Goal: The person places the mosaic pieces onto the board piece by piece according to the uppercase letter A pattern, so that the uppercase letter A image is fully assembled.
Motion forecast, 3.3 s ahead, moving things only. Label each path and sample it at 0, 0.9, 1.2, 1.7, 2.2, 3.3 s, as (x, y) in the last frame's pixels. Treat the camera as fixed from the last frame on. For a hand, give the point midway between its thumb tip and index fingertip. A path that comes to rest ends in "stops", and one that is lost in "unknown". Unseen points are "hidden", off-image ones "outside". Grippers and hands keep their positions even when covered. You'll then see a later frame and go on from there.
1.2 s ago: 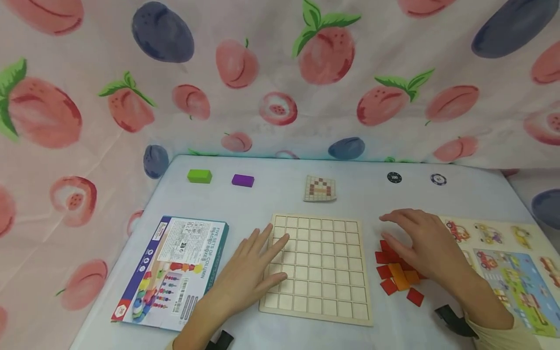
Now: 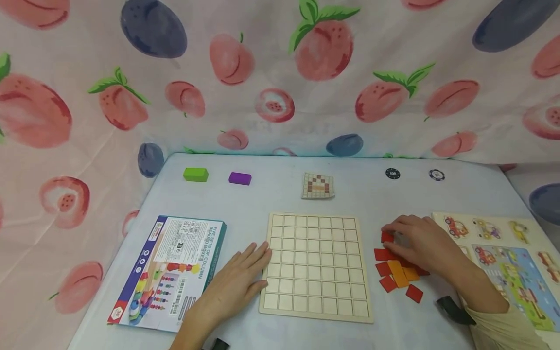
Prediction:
red square mosaic tile: (388, 236) (329, 224) (315, 222) stops
right hand: (383, 240) (328, 226) (314, 224) (312, 225) (324, 228) (380, 253)

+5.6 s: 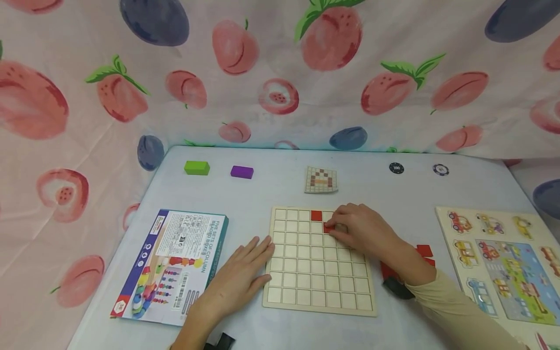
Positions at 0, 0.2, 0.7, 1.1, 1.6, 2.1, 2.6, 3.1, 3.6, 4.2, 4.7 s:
red square mosaic tile: hidden hidden (399, 245) (403, 242) (403, 241) (402, 240) (374, 237) (346, 241) stops
right hand: (330, 231) (337, 232) (387, 245) (400, 245) (400, 245) (398, 243) (371, 239) (346, 242) (344, 247) (366, 248) (419, 252)

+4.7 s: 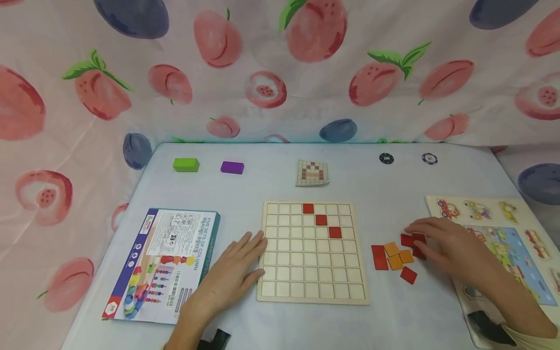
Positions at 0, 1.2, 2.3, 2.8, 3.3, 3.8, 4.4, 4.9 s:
red square mosaic tile: (419, 238) (424, 236) (338, 246) stops
right hand: (409, 241) (419, 241) (337, 248) (335, 250) (337, 250) (378, 247) (406, 247) (405, 246)

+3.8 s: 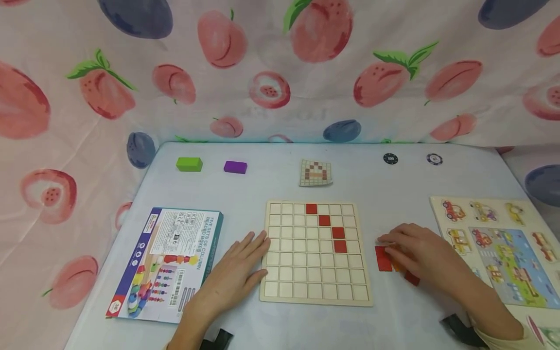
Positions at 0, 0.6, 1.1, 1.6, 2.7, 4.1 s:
red square mosaic tile: (411, 242) (412, 241) (412, 241) (379, 251) (342, 260) (341, 260)
right hand: (381, 249) (410, 248) (409, 248) (377, 254) (351, 262) (415, 252)

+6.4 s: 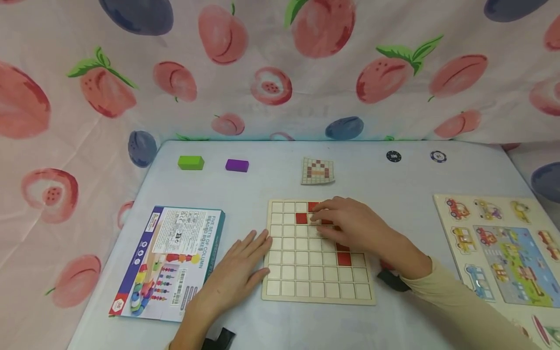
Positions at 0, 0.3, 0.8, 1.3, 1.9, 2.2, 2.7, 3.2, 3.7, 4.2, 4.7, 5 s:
red square mosaic tile: (385, 252) (385, 252) (386, 245) (387, 243) (339, 235) (303, 236) (287, 230) stops
red square mosaic tile: (385, 265) (385, 265) (385, 265) (385, 265) (385, 265) (385, 265) (385, 265) (385, 265) (385, 265) (385, 265) (387, 262) (368, 254)
right hand: (317, 227) (363, 236) (384, 248) (383, 245) (336, 237) (303, 238) (289, 233) (291, 235) (298, 236) (375, 256) (385, 263) (365, 257)

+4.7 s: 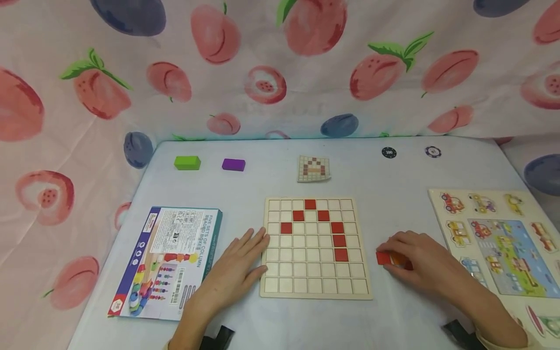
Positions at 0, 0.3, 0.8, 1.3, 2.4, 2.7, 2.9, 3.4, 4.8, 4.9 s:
red square mosaic tile: (383, 258) (364, 250) (316, 241) (288, 243) stops
red square mosaic tile: (412, 269) (412, 269) (412, 269) (412, 269) hidden hidden (413, 269) (409, 265) (286, 255) (286, 254)
right hand: (382, 259) (362, 253) (317, 245) (292, 246) (339, 247) (389, 258) (405, 271) (403, 272) (287, 259) (288, 258)

